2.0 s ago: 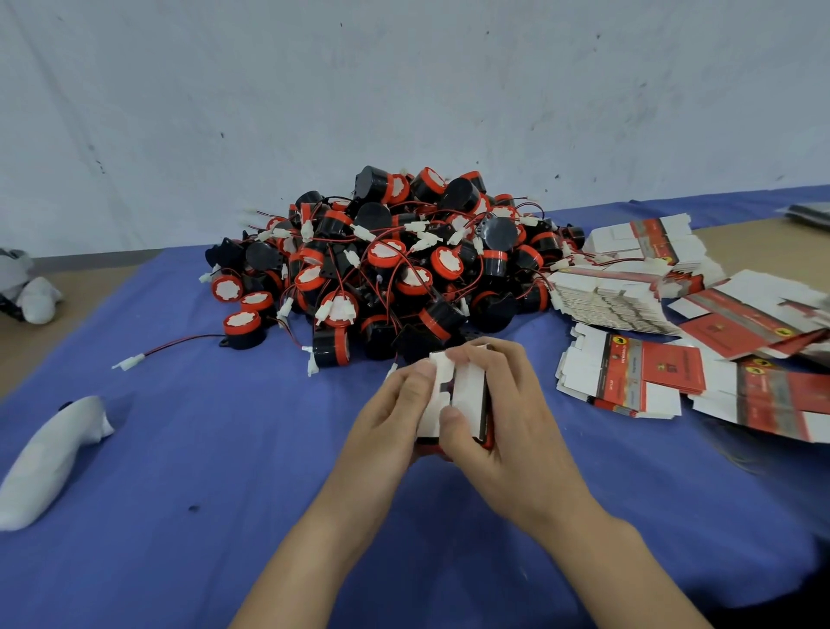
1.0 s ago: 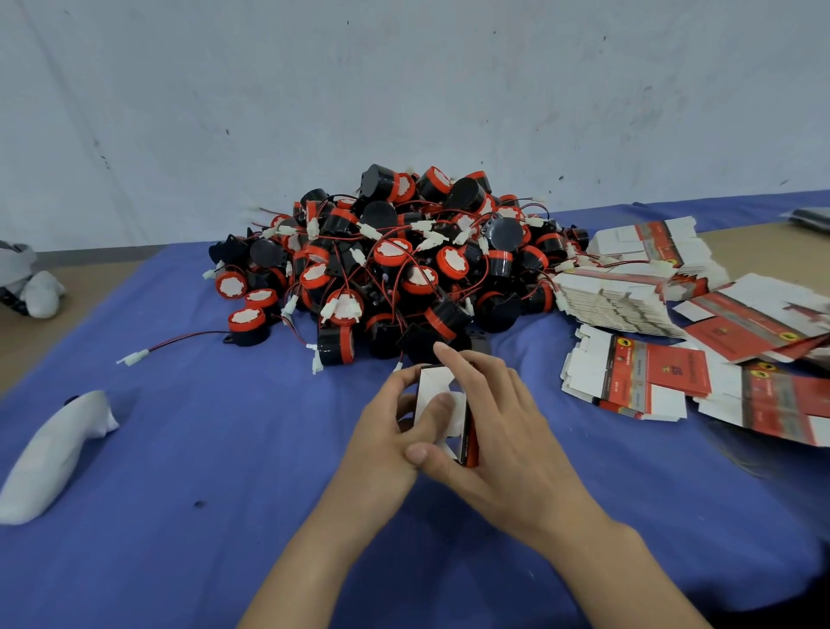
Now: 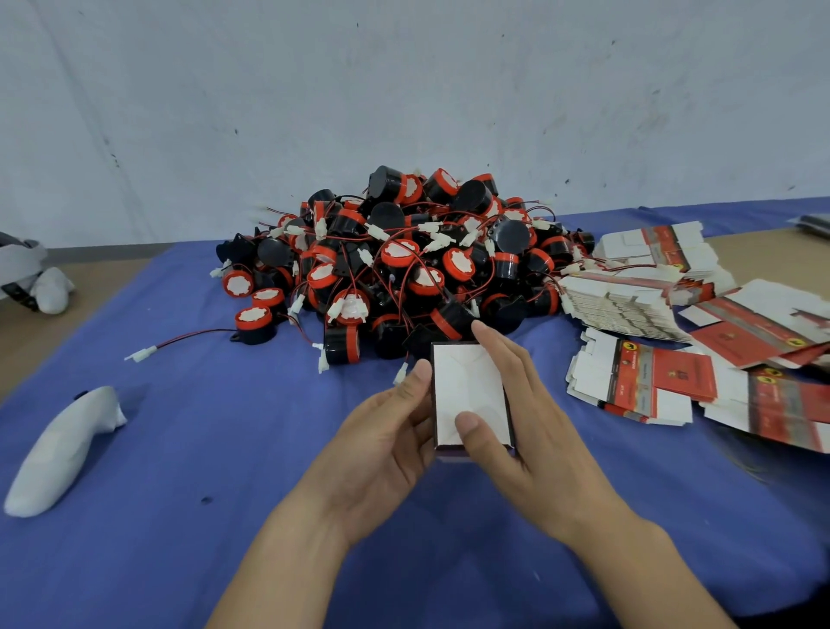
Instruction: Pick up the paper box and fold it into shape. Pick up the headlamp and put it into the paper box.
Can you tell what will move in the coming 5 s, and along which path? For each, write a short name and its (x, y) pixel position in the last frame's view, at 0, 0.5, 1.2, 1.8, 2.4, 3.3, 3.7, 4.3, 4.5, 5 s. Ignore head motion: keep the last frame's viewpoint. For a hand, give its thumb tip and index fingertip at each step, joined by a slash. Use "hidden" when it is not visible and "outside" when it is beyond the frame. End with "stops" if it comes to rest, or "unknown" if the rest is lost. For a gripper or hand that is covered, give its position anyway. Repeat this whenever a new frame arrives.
black and red headlamp with wire: (342, 344) (342, 344) (342, 344) (342, 344) (342, 344) (196, 300) (317, 318) (397, 349) (422, 353) (488, 345)
left hand: (424, 361)/(469, 368) (430, 359)/(463, 359) (474, 448)/(487, 436) (382, 364)/(390, 345) (360, 363)/(349, 329) (218, 317)/(207, 313) (313, 350)/(279, 314) (400, 326)/(390, 290) (418, 344)/(418, 288) (482, 413)/(482, 356)
right hand: (460, 412)/(474, 319) (466, 409)/(473, 320) (477, 400)/(470, 357) (513, 397)/(486, 352) (537, 367)/(529, 318) (533, 369)/(542, 321) (527, 340)/(504, 309) (473, 354)/(442, 313) (452, 365)/(432, 327) (491, 346)/(482, 304)

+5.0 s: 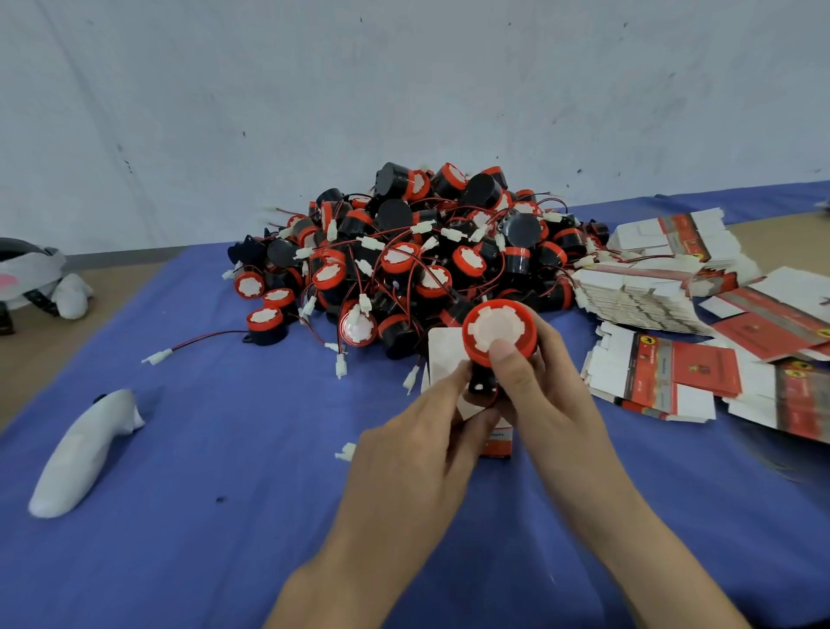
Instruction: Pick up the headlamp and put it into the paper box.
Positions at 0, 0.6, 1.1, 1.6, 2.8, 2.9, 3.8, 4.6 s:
red and white paper box: (467, 409) (467, 409) (467, 409) (467, 409) (446, 429) stops
black and red headlamp with wire: (498, 344) (506, 351) (506, 381) (518, 397) (456, 409) (457, 411) (445, 427) (445, 430)
left hand: (494, 414)/(493, 355) (493, 400)/(483, 394) (507, 430)/(494, 341) (491, 433)/(512, 374) (418, 427)/(452, 372) (434, 428)/(450, 374) (427, 419)/(435, 393) (412, 403)/(415, 387)
right hand: (502, 346)/(492, 302) (526, 325)/(498, 308) (541, 316)/(461, 358) (547, 312)/(479, 422) (453, 451)/(449, 374) (451, 453)/(447, 378) (442, 417)/(450, 392) (441, 414)/(451, 392)

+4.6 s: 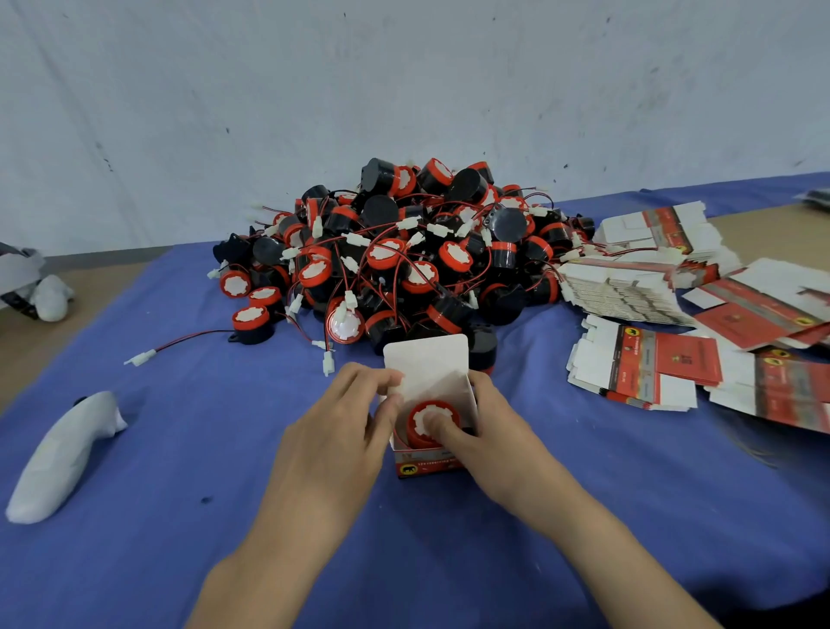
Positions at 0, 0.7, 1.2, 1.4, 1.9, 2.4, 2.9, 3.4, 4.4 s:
red and white paper box: (432, 419) (433, 418) (433, 418) (433, 419) (433, 418) (429, 418) (430, 420) (446, 430) (442, 437)
black and red headlamp with wire: (432, 424) (434, 423) (434, 422) (434, 423) (436, 422) (432, 421) (431, 422) (446, 446) (446, 446)
left hand: (398, 398)/(401, 382) (402, 391)/(402, 382) (396, 400)/(398, 390) (390, 406)/(394, 406) (406, 406)/(394, 409) (409, 461)/(397, 451) (368, 389)/(386, 386) (385, 391)/(407, 396) (420, 414)/(437, 393)
right hand: (427, 409)/(437, 387) (427, 406)/(438, 382) (427, 406)/(439, 384) (427, 404)/(440, 382) (426, 406)/(440, 385) (428, 406)/(438, 387) (420, 405)/(430, 377) (480, 363)/(446, 364) (457, 404)/(439, 384)

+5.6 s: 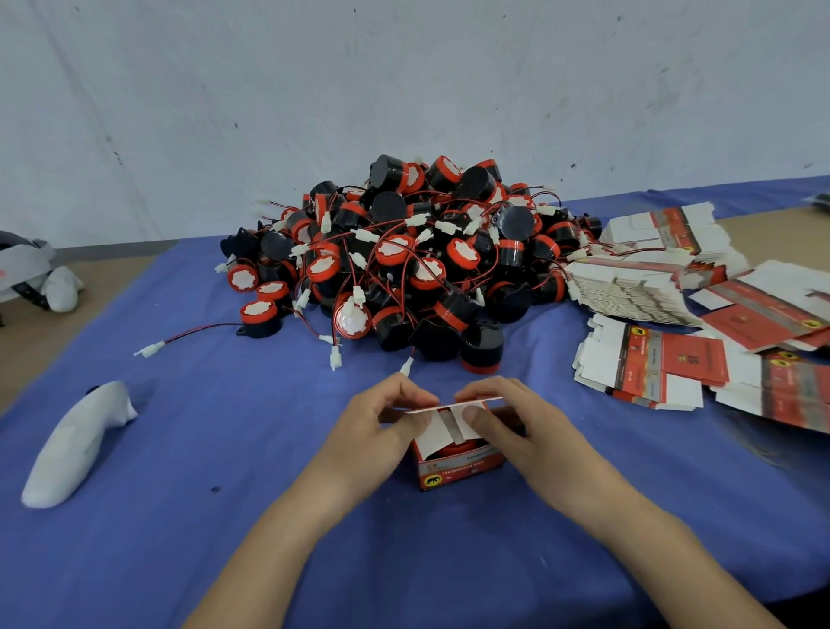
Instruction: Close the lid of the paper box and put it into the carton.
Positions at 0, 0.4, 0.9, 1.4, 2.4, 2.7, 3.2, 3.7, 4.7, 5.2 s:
left hand: (423, 409)/(434, 412) (396, 418)/(444, 419) (455, 471)/(448, 413) (455, 478)/(463, 436) (457, 459)/(462, 416) (455, 457)/(461, 412) (452, 447)/(464, 430) (438, 461)/(457, 423) (430, 470)/(430, 468) (448, 478)/(442, 452)
right hand: (467, 406)/(454, 399) (473, 451)/(458, 409) (470, 474)/(459, 411) (462, 475)/(458, 417) (466, 451)/(448, 408) (467, 452)/(444, 409) (483, 433)/(448, 411) (486, 436)/(449, 413) (481, 438)/(448, 429) (467, 465)/(449, 434)

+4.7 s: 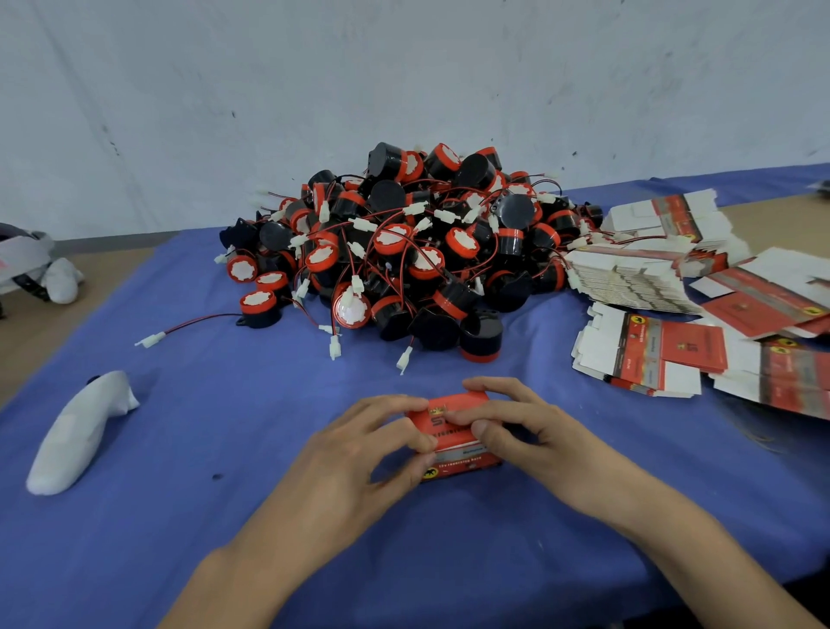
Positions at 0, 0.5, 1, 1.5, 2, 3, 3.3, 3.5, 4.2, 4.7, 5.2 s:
red and white paper box: (455, 437) (456, 431) (444, 391) (418, 384) (433, 386) (435, 389) (436, 390) (441, 387) (423, 386) (437, 384) (519, 398)
left hand: (427, 456)/(428, 454) (446, 464)/(439, 438) (424, 367)/(443, 364) (410, 349)/(435, 348) (403, 343)/(422, 372) (402, 353)/(429, 361) (399, 354)/(424, 367) (405, 351)/(432, 361) (403, 356)/(405, 330) (416, 347)/(429, 355) (492, 374)/(487, 373)
right hand: (478, 424)/(445, 416) (464, 451)/(446, 420) (459, 357)/(440, 373) (418, 362)/(424, 396) (453, 344)/(431, 375) (465, 345)/(430, 370) (468, 348)/(432, 372) (469, 345)/(434, 365) (432, 358)/(426, 328) (456, 346)/(443, 353) (571, 351)/(551, 333)

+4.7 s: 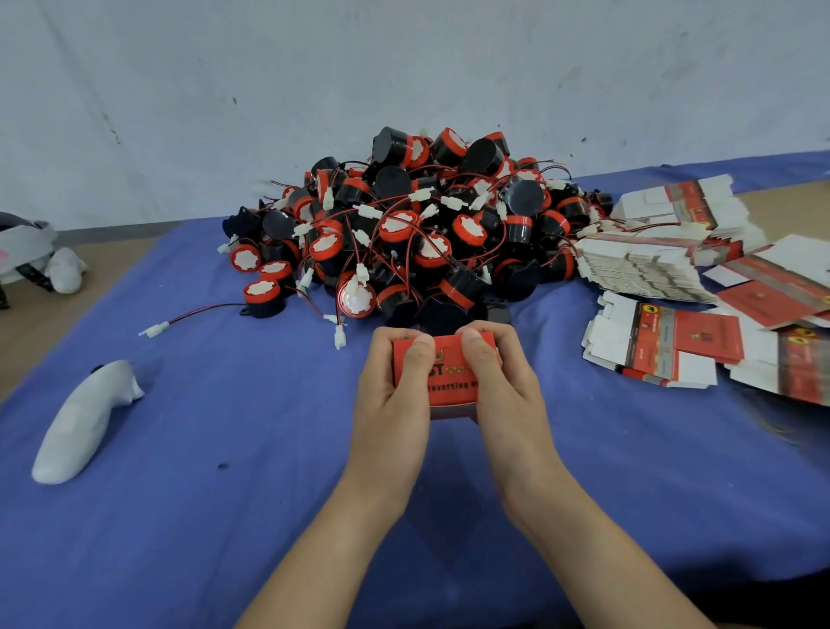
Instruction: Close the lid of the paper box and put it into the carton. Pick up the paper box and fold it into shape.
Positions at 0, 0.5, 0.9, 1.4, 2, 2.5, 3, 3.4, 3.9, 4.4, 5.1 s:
red and white paper box: (446, 374) (531, 388) outside hidden hidden hidden hidden hidden hidden hidden hidden
red and white paper box blank: (661, 340) (661, 340) (661, 340) (661, 340) (661, 340) (661, 340) (670, 323) (596, 274) (526, 299) (518, 308) (471, 325)
left hand: (424, 336)/(438, 344) (503, 364)/(497, 363) outside outside (351, 330)/(378, 345) (391, 327)/(401, 355) (407, 330)/(410, 361) (431, 317)/(444, 328) (483, 316)/(493, 294) (480, 335)/(488, 315) (513, 368)/(461, 283)
right hand: (465, 335)/(452, 343) (586, 340)/(565, 321) outside outside (474, 340)/(463, 316) (578, 357)/(603, 328) (611, 338)/(609, 328) (645, 262)/(613, 286) (559, 279)/(560, 310) (526, 285)/(534, 299) (472, 326)/(452, 289)

